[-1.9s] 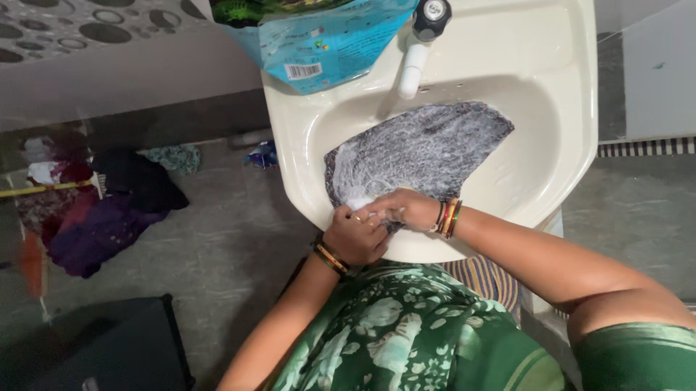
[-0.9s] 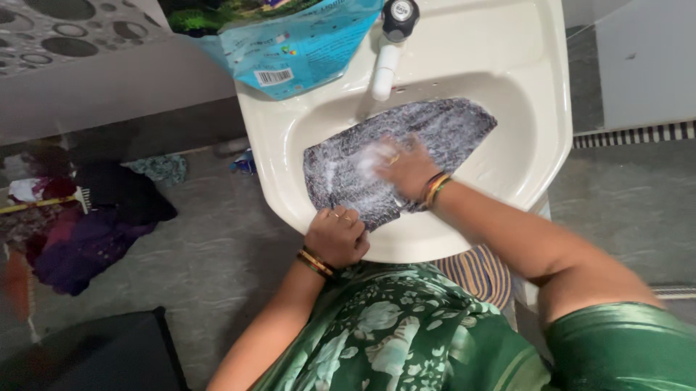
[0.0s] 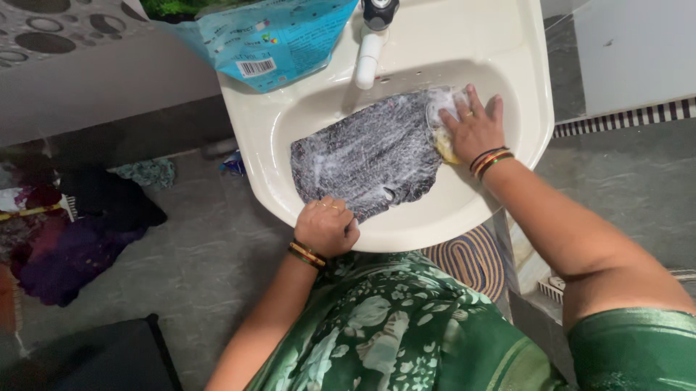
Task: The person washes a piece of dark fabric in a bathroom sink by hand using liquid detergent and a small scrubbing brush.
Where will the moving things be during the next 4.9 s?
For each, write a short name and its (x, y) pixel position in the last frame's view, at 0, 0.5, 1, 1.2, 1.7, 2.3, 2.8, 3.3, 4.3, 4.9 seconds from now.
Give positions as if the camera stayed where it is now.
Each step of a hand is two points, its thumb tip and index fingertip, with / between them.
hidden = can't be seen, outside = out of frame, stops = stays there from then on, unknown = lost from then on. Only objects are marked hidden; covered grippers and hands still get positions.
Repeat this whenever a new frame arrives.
white and yellow mesh scrubber: (444, 122) (338, 164) (436, 112) (416, 129) (431, 134) (413, 155) (428, 184) (415, 112) (401, 119) (349, 188)
left hand: (352, 219)/(343, 224) (352, 217)/(345, 220) (354, 217)/(345, 220) (355, 215)/(346, 219) (354, 210)/(346, 213) (349, 209)/(342, 211) (356, 206)/(347, 207) (358, 208)/(349, 208) (356, 209)/(347, 217) (350, 209)/(342, 207)
right hand: (445, 132)/(441, 111) (333, 189)/(317, 167) (431, 124)/(433, 100) (404, 151)/(410, 124) (430, 154)/(420, 148) (413, 167)/(400, 161) (428, 189)/(435, 166) (396, 126)/(408, 97) (405, 131)/(394, 110) (364, 205)/(346, 195)

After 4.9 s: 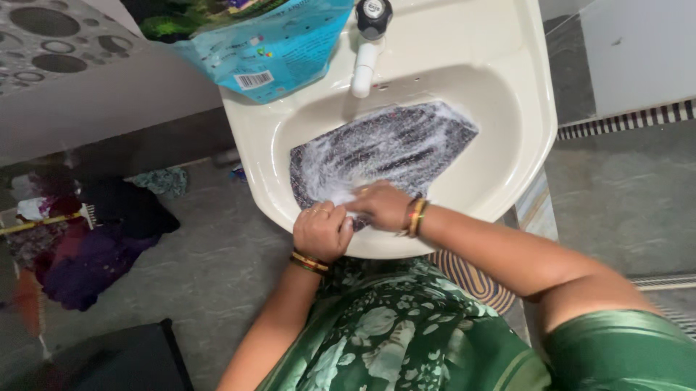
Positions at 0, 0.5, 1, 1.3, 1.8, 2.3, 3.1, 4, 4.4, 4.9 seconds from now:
dark speckled fabric: (381, 155) (372, 156) (377, 163) (386, 155) (386, 162) (383, 158) (397, 155) (407, 150) (391, 163) (388, 163)
white and yellow mesh scrubber: (352, 195) (387, 150) (429, 137) (372, 160) (364, 215) (372, 196) (457, 192) (534, 102) (473, 20) (474, 16)
left hand: (351, 218)/(343, 216) (353, 214)/(343, 216) (349, 217)/(342, 217) (334, 213)/(331, 198) (329, 199)/(331, 192) (338, 201)/(337, 191) (373, 160)/(353, 124) (388, 196)/(398, 189) (374, 168)/(355, 153) (370, 181)/(339, 152)
right hand: (367, 213)/(349, 202) (377, 176)/(378, 160) (427, 147)/(419, 137) (367, 179)/(370, 155) (367, 231)/(362, 216) (373, 210)/(368, 202) (460, 184)/(463, 172) (530, 124)/(563, 89) (499, 42)/(484, 24) (487, 34)/(484, 10)

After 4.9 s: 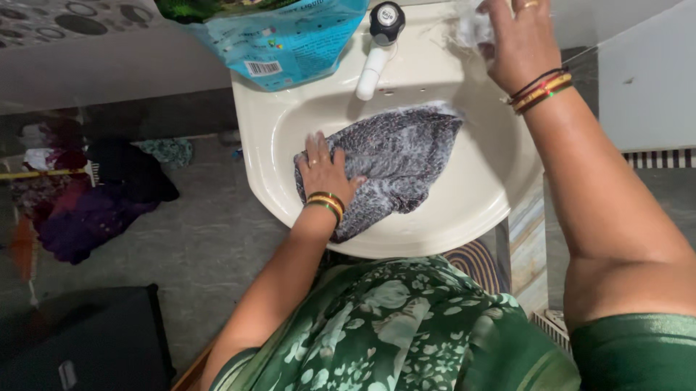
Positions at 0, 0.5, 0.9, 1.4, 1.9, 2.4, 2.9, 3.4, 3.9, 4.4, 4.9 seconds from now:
dark speckled fabric: (383, 165) (381, 171) (387, 166) (377, 159) (381, 154) (377, 168) (381, 138) (382, 145) (381, 149) (377, 152) (370, 161)
white and yellow mesh scrubber: (476, 29) (477, 43) (481, 31) (491, 30) stops
left hand: (363, 180)/(336, 148) (372, 166)/(338, 144) (366, 160)/(368, 137) (366, 206)/(388, 170) (375, 198)/(364, 135) (390, 212)/(375, 149) (391, 192)/(379, 132) (390, 175)/(384, 145) (391, 181)/(387, 155) (387, 166)/(386, 152) (389, 97)/(393, 103)
right hand: (488, 48)/(487, 25) (466, 96)/(482, 38) (471, 70)/(485, 22) (470, 122)/(507, 80) (447, 116)/(473, 90) (396, 190)/(401, 166) (390, 166)/(390, 117) (395, 163)/(391, 125) (392, 171)/(390, 139) (393, 128)/(397, 115) (397, 39)/(397, 11)

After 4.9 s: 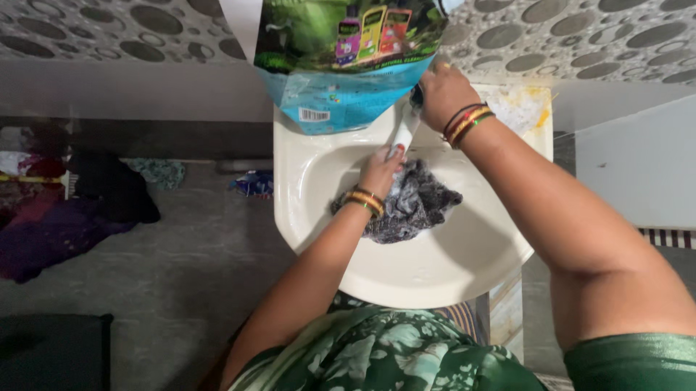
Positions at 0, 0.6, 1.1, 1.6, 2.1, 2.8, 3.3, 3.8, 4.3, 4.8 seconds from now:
dark speckled fabric: (402, 203) (402, 203) (402, 203) (402, 203) (402, 203) (402, 203) (402, 203) (402, 203) (389, 221) (403, 214)
left hand: (400, 152)/(402, 157) (414, 172)/(419, 176) (396, 176)/(389, 180) (340, 196)/(334, 188) (395, 172)/(401, 168) (424, 186)/(424, 189) (361, 216)/(361, 216) (336, 206)/(339, 207) (344, 218)/(349, 219) (397, 144)/(385, 141)
right hand: (418, 105)/(421, 83) (445, 148)/(448, 134) (404, 179)/(393, 179) (341, 178)/(335, 185) (398, 183)/(388, 179) (405, 165)/(392, 170) (368, 161)/(370, 168) (378, 164)/(367, 168) (392, 175)/(387, 177) (432, 156)/(426, 155)

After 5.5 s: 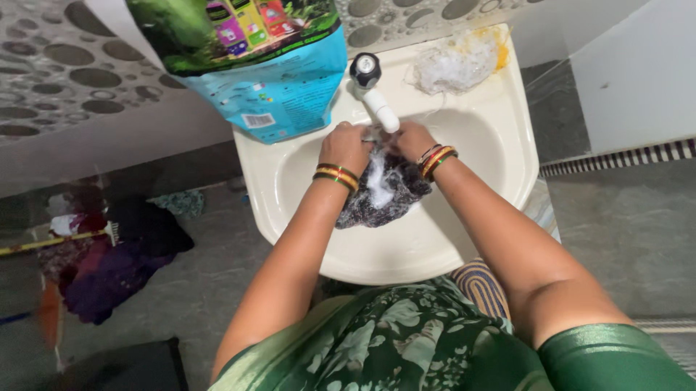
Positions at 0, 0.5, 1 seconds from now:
left hand: (367, 144)/(367, 139) (358, 194)/(362, 190) (353, 306)/(355, 269)
right hand: (392, 140)/(383, 141) (434, 164)/(418, 165) (429, 244)/(407, 214)

